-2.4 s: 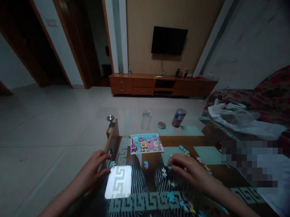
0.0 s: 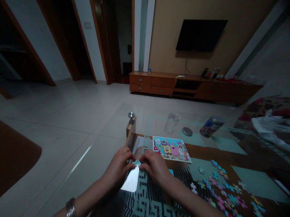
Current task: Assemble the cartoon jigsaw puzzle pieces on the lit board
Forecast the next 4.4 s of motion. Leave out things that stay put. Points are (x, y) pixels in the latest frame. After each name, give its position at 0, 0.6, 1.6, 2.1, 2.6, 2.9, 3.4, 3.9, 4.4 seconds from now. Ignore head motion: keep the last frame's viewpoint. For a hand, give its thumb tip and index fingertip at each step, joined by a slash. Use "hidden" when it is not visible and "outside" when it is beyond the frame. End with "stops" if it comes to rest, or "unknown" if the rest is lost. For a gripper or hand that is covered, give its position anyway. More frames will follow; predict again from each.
light blue puzzle piece: (139, 164) (140, 163) (140, 163) (140, 164) (141, 165) (143, 162) (141, 165) (158, 181) hidden
right hand: (143, 166)/(141, 164) (142, 166)/(141, 162) (143, 168)/(140, 162) (144, 167)/(140, 163) (146, 167)/(142, 164) (149, 167)/(142, 162) (144, 169)/(142, 164) (161, 186)/(157, 181) outside

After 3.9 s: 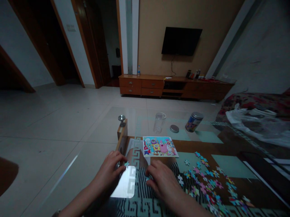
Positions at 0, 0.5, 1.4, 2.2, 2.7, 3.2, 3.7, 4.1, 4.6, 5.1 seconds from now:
teal puzzle piece: (127, 164) (126, 165) (122, 164) (123, 165) (125, 163) (125, 167) (126, 170) stops
pile of colorful puzzle pieces: (209, 180) (209, 180) (209, 180) (209, 180) (209, 180) (209, 180) (209, 180) (209, 180) (216, 199) (218, 199)
left hand: (125, 166)/(127, 164) (125, 165)/(127, 164) (123, 166)/(124, 163) (127, 167)/(125, 164) (126, 164)/(126, 164) (126, 166)/(126, 167) (129, 172)/(128, 171) (125, 170)/(126, 167) unknown
right hand: (150, 183)/(147, 179) (186, 208)/(176, 208) (168, 202)/(165, 178) (193, 197)/(182, 183) (166, 180)/(156, 173) (168, 183)/(157, 176) (177, 186)/(167, 176) (191, 192)/(185, 173) (199, 176)/(195, 162) (199, 169)/(194, 155)

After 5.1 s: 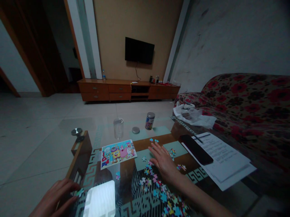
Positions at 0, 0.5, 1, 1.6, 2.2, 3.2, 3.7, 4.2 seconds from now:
teal puzzle piece: (80, 192) (80, 192) (80, 192) (81, 193) (82, 194) (88, 189) stops
pile of colorful puzzle pieces: (163, 178) (167, 170) (167, 163) (167, 163) (168, 166) stops
right hand: (151, 160)/(148, 149) (148, 170)/(143, 160) (151, 185)/(144, 170) (169, 192)/(159, 184) (119, 197)/(111, 183) unknown

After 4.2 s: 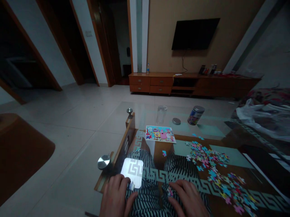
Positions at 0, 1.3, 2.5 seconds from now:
left hand: (133, 192)/(130, 183) (126, 191)/(131, 183) (120, 185)/(123, 186)

